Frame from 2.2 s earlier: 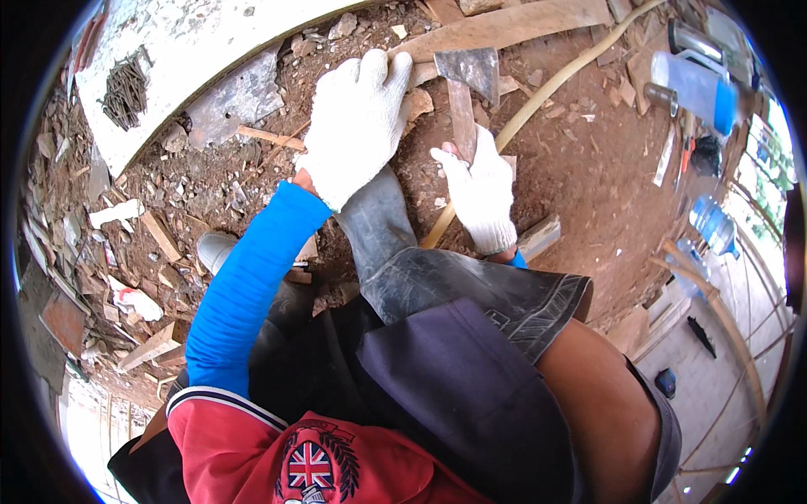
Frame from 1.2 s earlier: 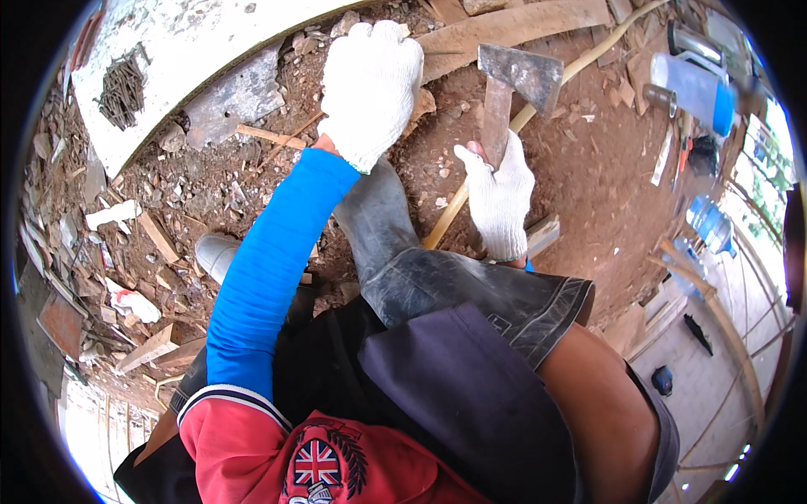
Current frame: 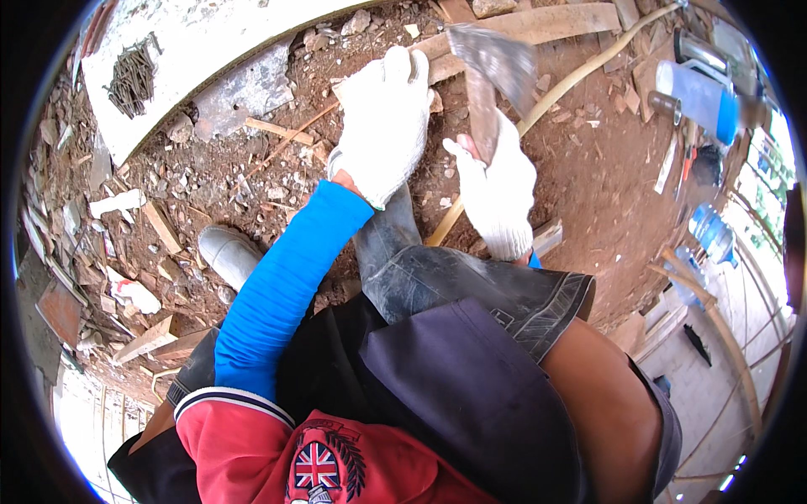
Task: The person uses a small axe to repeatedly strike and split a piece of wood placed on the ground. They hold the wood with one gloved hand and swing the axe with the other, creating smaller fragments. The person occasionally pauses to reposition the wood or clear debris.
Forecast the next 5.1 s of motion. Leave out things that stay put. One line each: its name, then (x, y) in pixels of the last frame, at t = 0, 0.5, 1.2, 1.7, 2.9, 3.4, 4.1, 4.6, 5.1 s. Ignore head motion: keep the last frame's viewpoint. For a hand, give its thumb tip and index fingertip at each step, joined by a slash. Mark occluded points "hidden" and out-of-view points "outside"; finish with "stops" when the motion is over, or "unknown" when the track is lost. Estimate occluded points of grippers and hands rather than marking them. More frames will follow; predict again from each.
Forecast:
small axe with wooden handle: (482, 96) (492, 96) (510, 86) (483, 82) (526, 91) (519, 95) (487, 78) (496, 99) (478, 125)
left hand: (421, 96)/(418, 58) (420, 96)/(417, 61) (438, 100)/(423, 55) (447, 101)/(418, 50) (443, 133)/(426, 69) (449, 122)/(424, 60) (444, 119)/(427, 64) (417, 60)/(412, 56) unknown
right hand: (458, 139)/(488, 109) (471, 147)/(495, 116) (475, 131)/(504, 109) (465, 124)/(491, 102) (478, 134)/(507, 117) (479, 133)/(513, 110) (469, 127)/(496, 110) (461, 141)/(480, 128) (447, 170)/(460, 159)

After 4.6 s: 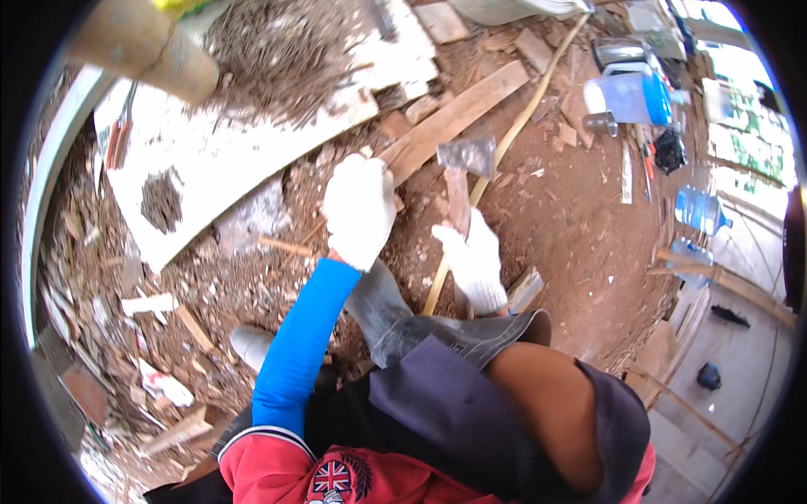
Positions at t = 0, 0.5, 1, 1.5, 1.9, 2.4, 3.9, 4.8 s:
small axe with wooden handle: (456, 185) (455, 209) (432, 192) (431, 198) (431, 199) (429, 198) (453, 130) (456, 164)
left hand: (384, 173)/(380, 171) outside (306, 107)/(297, 102) (330, 91)/(321, 88) (302, 85)/(289, 84) (334, 78)/(326, 74) (395, 183)/(405, 179) (397, 191)/(391, 179)
right hand: (436, 228)/(451, 213) (431, 255)/(443, 243) (416, 239)/(428, 230) (419, 244)/(433, 232) (419, 246)/(432, 236) (419, 246)/(432, 237) (414, 188)/(435, 175) (446, 210)/(465, 192)

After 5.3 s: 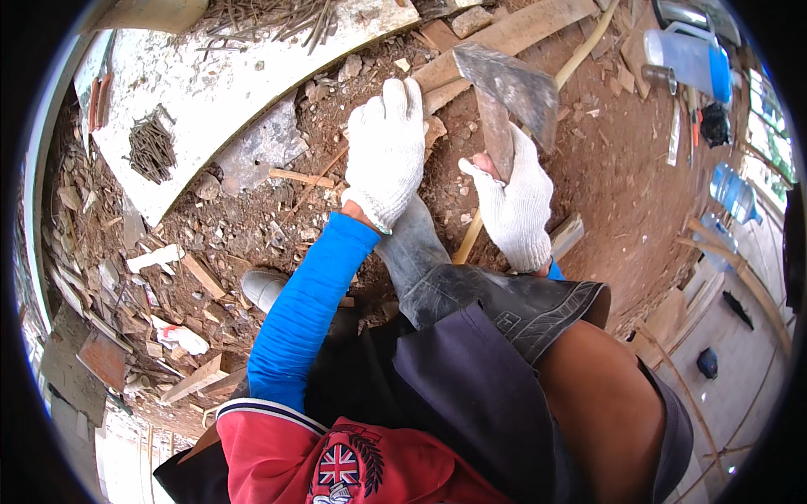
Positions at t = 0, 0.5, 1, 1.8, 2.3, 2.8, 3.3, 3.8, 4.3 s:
small axe with wooden handle: (496, 123) (486, 124) (507, 106) (467, 62) stops
long rusty nail: (438, 87) (435, 85) (454, 43) outside (494, 22) (474, 4) (436, 35) (480, 80) (503, 71)
bundle of long nails: outside outside outside outside outside outside (411, 27) (423, 53) (443, 58)
left hand: (415, 130)/(410, 83) (416, 126)/(407, 79) (418, 77)/(413, 71) outside outside outside (372, 43)/(399, 26) (384, 58)/(420, 48) (449, 129)/(451, 51)
right hand: (467, 161)/(499, 122) (465, 152)/(488, 122) (479, 145)/(504, 123) outside (472, 49)/(475, 23) (476, 30)/(471, 5) (455, 78)/(457, 44) (508, 89)/(497, 61) (548, 80)/(530, 49)

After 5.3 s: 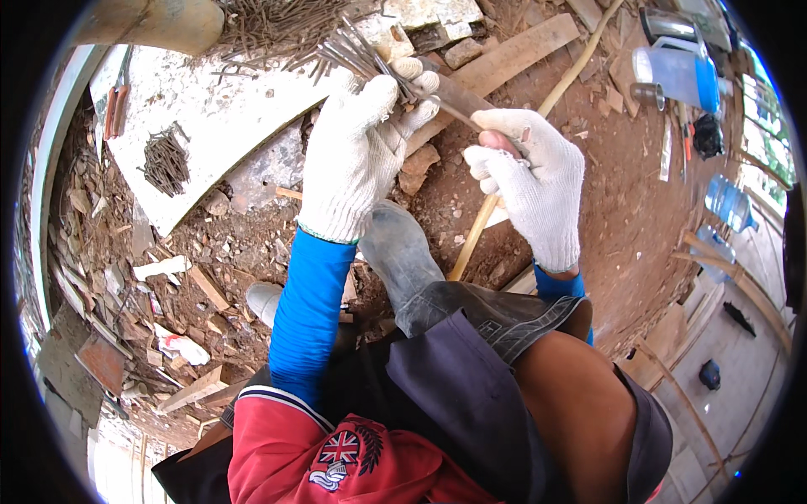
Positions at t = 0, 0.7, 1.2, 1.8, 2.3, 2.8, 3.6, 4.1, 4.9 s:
long rusty nail: (463, 118) (447, 120) (438, 118) (444, 121) (428, 115) (432, 98) (452, 91) (444, 93) (439, 96)
left hand: (376, 80)/(390, 52) (370, 70)/(392, 58) (374, 84)/(389, 69) (354, 63)/(394, 57) (352, 72)/(379, 62) (338, 70)/(386, 42) (374, 115)/(376, 80) (302, 55)/(389, 38) (370, 60)/(406, 52)
right hand: (472, 142)/(475, 121) (461, 150)/(476, 127) (458, 151)/(460, 127) (448, 137)/(453, 125) (444, 137)/(434, 129) (456, 117)/(443, 121) (474, 110)/(464, 107) (462, 115)/(457, 112) (451, 106)/(442, 109)

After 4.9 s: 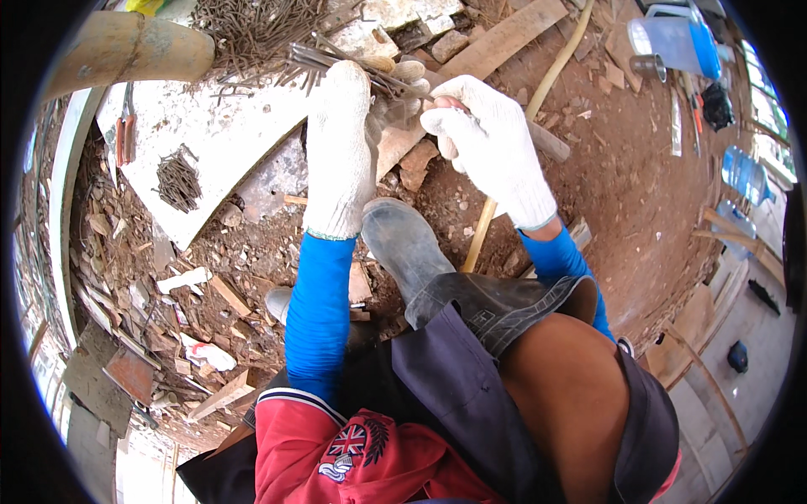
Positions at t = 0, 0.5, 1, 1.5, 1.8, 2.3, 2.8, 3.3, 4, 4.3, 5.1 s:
small axe with wooden handle: (436, 83) (436, 83) (436, 83) (436, 83) (436, 83) (436, 83) (436, 83) (436, 83) (429, 86) (438, 89) (489, 132)
bundle of long nails: (353, 69) (340, 78) (338, 73) (360, 85) (367, 91) (380, 85) (403, 64) outside outside stops
left hand: (351, 72)/(388, 59) (352, 75)/(381, 66) (352, 73)/(386, 68) (382, 85)/(408, 86) (379, 95)/(404, 92) (411, 94)/(418, 94) (436, 105)/(400, 66) (279, 104)/(274, 100) (224, 93)/(220, 90) (234, 104)/(232, 105) (294, 93)/(285, 92)
right hand: (439, 105)/(431, 109) (403, 126)/(415, 110) (427, 142)/(410, 123) (426, 120)/(432, 100) (432, 114)/(432, 97) (432, 119)/(430, 96) (430, 66)/(422, 64) outside (462, 89)/(483, 56) (475, 125)/(494, 84) (484, 193)/(498, 180)

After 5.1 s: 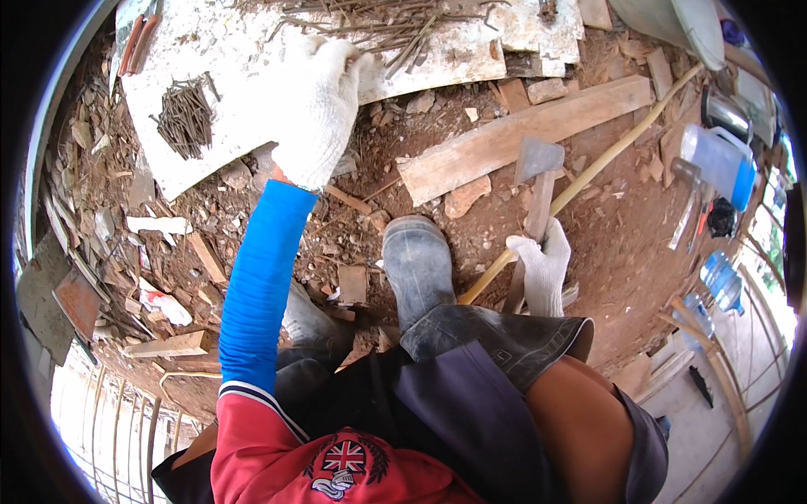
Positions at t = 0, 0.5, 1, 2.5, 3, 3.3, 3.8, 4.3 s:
small axe with wooden handle: (543, 189) (532, 202) (526, 203) (526, 197) (528, 192) (523, 189) (527, 189) (523, 195)
left hand: (365, 62)/(355, 55) (372, 62)/(366, 48) (360, 58)/(360, 52) (377, 48)/(362, 38) (372, 62)/(364, 66) (310, 66)/(301, 71) (351, 49)/(339, 32) outside
right hand: (510, 238)/(525, 228) (500, 253)/(515, 243) (493, 254)/(508, 242) (493, 248)/(509, 231) (495, 244)/(511, 227) (491, 244)/(509, 224) (493, 244)/(510, 223) (487, 248)/(505, 231)

